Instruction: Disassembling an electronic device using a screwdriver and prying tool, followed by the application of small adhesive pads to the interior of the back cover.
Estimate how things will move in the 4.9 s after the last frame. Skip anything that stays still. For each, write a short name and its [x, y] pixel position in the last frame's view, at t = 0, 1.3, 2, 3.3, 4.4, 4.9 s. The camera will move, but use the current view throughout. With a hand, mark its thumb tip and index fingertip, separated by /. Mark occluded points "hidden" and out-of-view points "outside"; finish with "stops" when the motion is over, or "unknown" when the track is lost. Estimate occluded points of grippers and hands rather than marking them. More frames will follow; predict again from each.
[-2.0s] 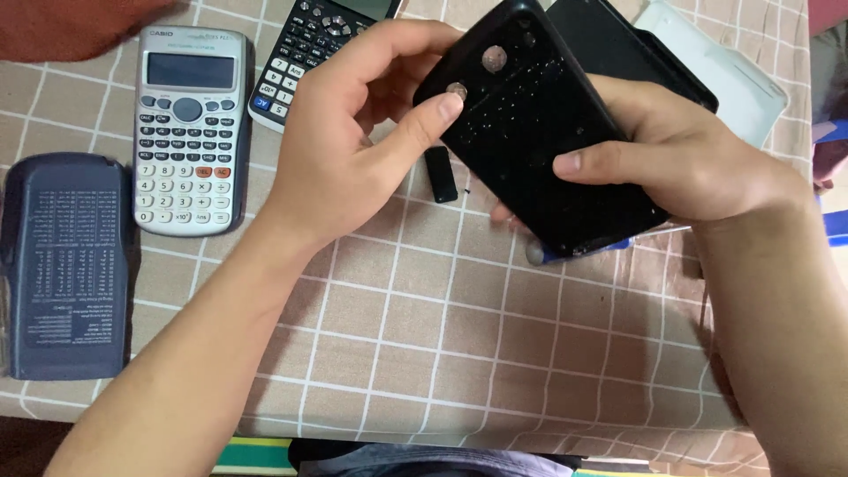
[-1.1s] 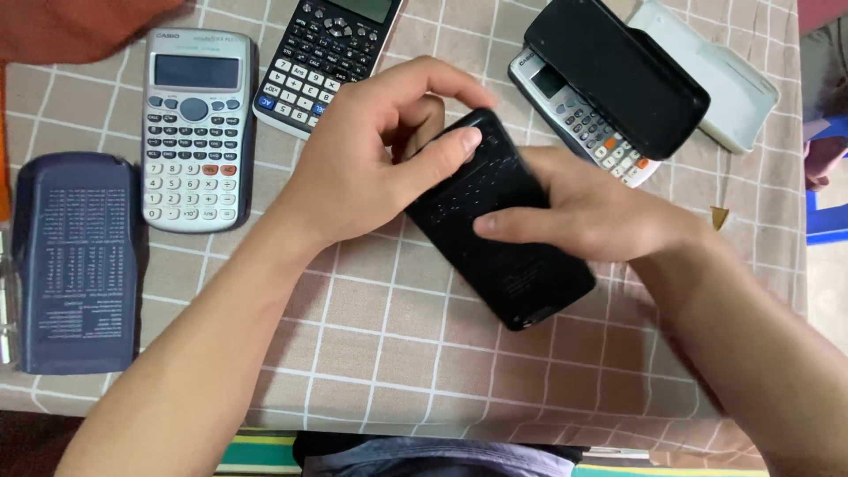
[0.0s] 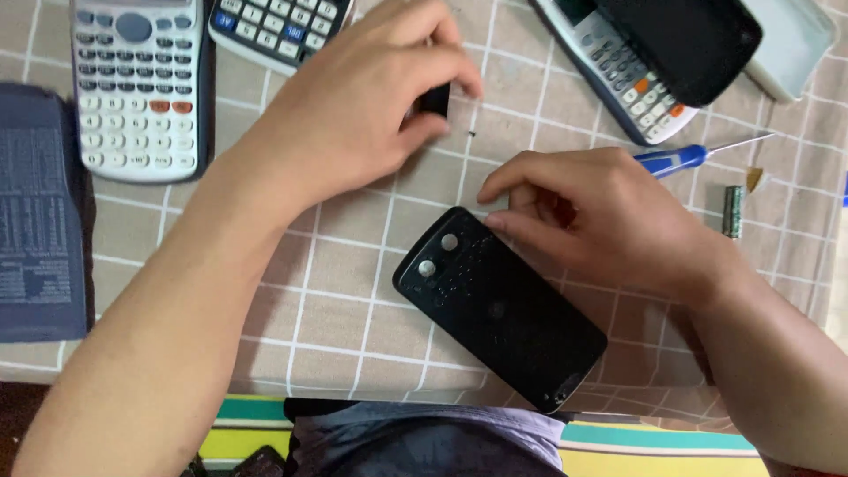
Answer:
black calculator: [500, 309] [504, 261] [547, 194] [537, 198] [545, 183] [540, 185]
small black battery cover: [433, 98] [421, 74] hidden [435, 76] stops
silver button cell battery: [449, 242] [447, 223] [509, 125] hidden [537, 136] [544, 163]
silver button cell battery: [427, 268] [435, 255] hidden hidden [474, 126] [476, 141]
left hand: [448, 135]/[467, 102] [457, 61]/[434, 68] [504, 169]/[515, 109] [551, 157]/[506, 106] [552, 139]/[548, 60] [552, 152]/[564, 87]
right hand: [490, 226]/[482, 204] [465, 312]/[450, 178] [523, 214]/[525, 97] [509, 176]/[507, 124] [558, 275]/[470, 236] [537, 285]/[490, 252]

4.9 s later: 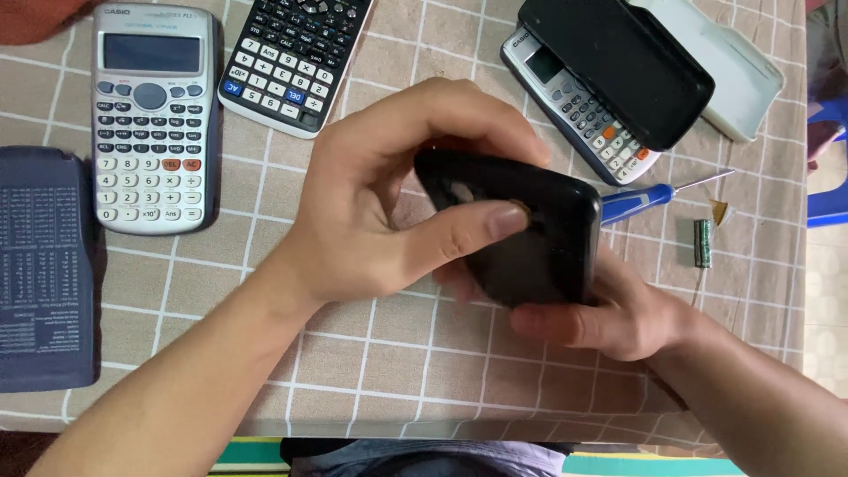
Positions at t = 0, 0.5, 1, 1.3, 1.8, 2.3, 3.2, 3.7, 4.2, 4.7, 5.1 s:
black calculator: [517, 232] [521, 213] [513, 215] [523, 237] [459, 318] [455, 329] stops
blue-handled screwdriver: [649, 197] [649, 197] [649, 197] [649, 197] [644, 204] [710, 183] [612, 182] [592, 157] [566, 142] [562, 138] [569, 142]
silver button cell battery: [521, 209] hidden hidden hidden hidden hidden [457, 242] stops
silver button cell battery: [460, 191] hidden hidden hidden hidden hidden [427, 245] stops
left hand: [519, 211]/[528, 156] [489, 216]/[530, 152] [471, 247]/[509, 171] [513, 218]/[525, 159] [487, 222]/[498, 218] [474, 240]/[465, 234] [427, 211]/[435, 242] [421, 221]/[437, 243] [434, 223]/[452, 236] [423, 218]/[447, 245] [431, 215]/[452, 240]
right hand: [520, 320]/[477, 289] [504, 262]/[517, 160] [504, 265]/[513, 176] [519, 329]/[477, 269] [608, 245]/[596, 202] [740, 185]/[752, 108] [602, 176]/[628, 143] [588, 143]/[606, 120] [569, 116]/[567, 113] [567, 115]/[570, 115] [572, 116]/[573, 117]

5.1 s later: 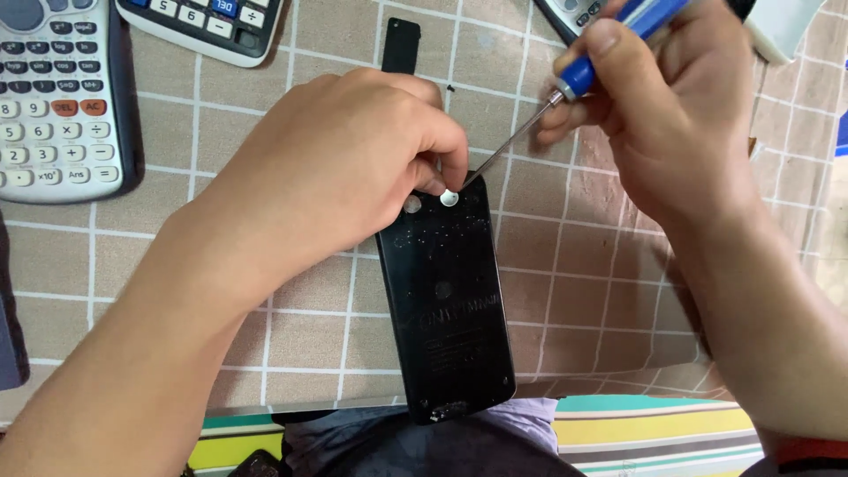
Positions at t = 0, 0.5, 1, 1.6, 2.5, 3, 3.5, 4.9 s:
blue-handled screwdriver: [592, 61] [629, 88] [593, 69] [590, 92] [547, 159] stops
silver button cell battery: [449, 197] [449, 197] [451, 197] [452, 198] [443, 197] [443, 205] [487, 160] [526, 147]
left hand: [416, 164]/[443, 194] [377, 194]/[430, 205] [446, 203]/[434, 203] [430, 203]/[425, 209] [428, 188]/[412, 205] [429, 213]/[417, 218] [477, 166]/[481, 161] [519, 145]/[543, 136]
right hand: [595, 26]/[595, 29] [609, 68]/[642, 45] [593, 35]/[608, 26] [549, 82]/[596, 56] [528, 116]/[532, 60] [505, 134]/[502, 104] [507, 173]/[521, 122] [549, 147]/[567, 98]

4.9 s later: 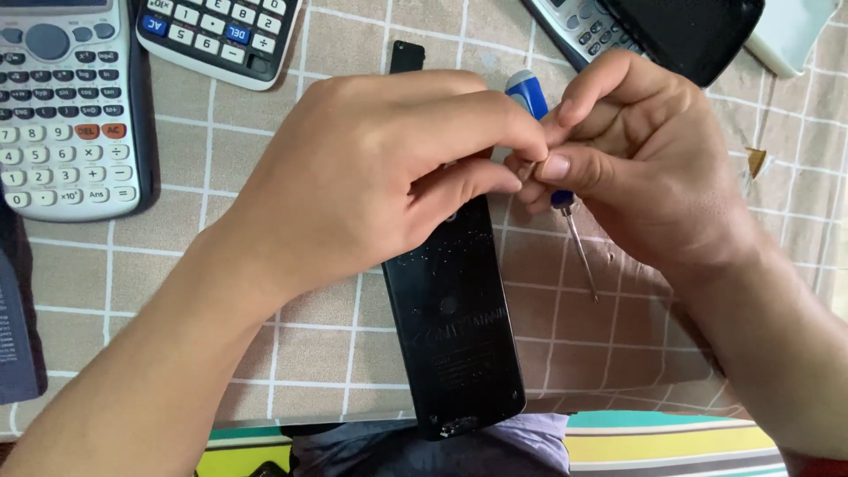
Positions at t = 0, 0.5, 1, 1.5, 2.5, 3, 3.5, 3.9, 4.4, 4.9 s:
blue-handled screwdriver: [555, 179] [555, 179] [555, 179] [555, 179] [555, 179] [554, 162] [646, 115] [655, 145] [643, 155] [607, 105]
silver button cell battery: [526, 170] [528, 169] [531, 178] [515, 130] hidden hidden hidden hidden hidden hidden
silver button cell battery: hidden hidden hidden hidden [410, 222] [410, 222] [439, 224] [456, 227] stops
left hand: [519, 168]/[542, 160] [518, 168]/[531, 159] [526, 166]/[520, 177] [508, 142]/[503, 144] [413, 161]/[424, 182] [413, 179]/[400, 197] [402, 250]/[427, 214] [408, 229]/[440, 217] [397, 215]/[441, 217] [422, 232]/[437, 219]
right hand: [551, 167]/[568, 120] [552, 168]/[564, 122] [553, 175]/[557, 136] [702, 189]/[694, 207] [535, 114]/[544, 105] [526, 165]/[542, 77] [671, 50]/[621, 111] [665, 164]/[707, 50] [630, 169]/[616, 130] [602, 77]/[607, 62]

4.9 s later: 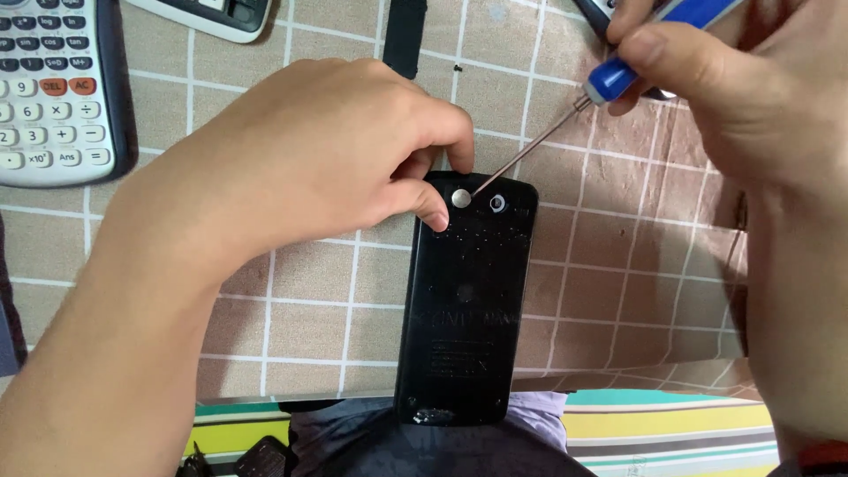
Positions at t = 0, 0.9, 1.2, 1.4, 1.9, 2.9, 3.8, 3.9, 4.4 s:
blue-handled screwdriver: [629, 64] [619, 70] [613, 75] [625, 75] [642, 64] [603, 155] [590, 128] stops
silver button cell battery: [461, 197] [461, 197] [458, 199] [459, 198] [452, 207] [475, 122] [496, 170] [501, 180] [507, 194]
left hand: [424, 204]/[440, 191] [429, 199]/[456, 194] [427, 205]/[447, 207] [428, 199]/[449, 211] [417, 191]/[425, 227] [458, 139]/[456, 127] [486, 180]/[474, 173] [487, 181]/[488, 181] [477, 210]/[451, 172]
right hand: [625, 32]/[630, 16] [611, 88]/[624, 50] [609, 97]/[627, 36] [618, 90]/[635, 55] [668, 54]/[704, 79] [556, 126]/[572, 41] [544, 188]/[529, 181] [513, 198]/[516, 172] [508, 192]/[523, 187]

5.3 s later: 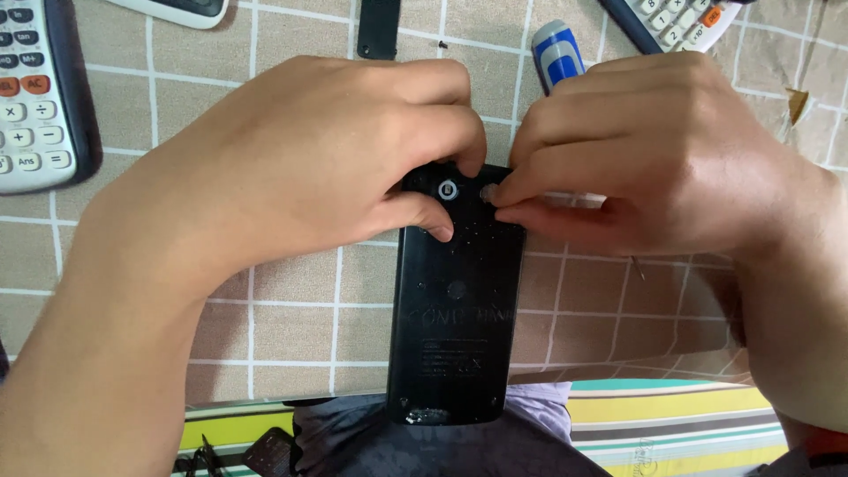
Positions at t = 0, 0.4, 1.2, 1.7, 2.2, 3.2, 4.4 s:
right hand: [492, 199]/[515, 194] [492, 184]/[499, 183] [499, 198]/[495, 189] [502, 186]/[492, 183] [504, 184]/[494, 185] [486, 185]/[503, 195] [479, 180]/[490, 185]

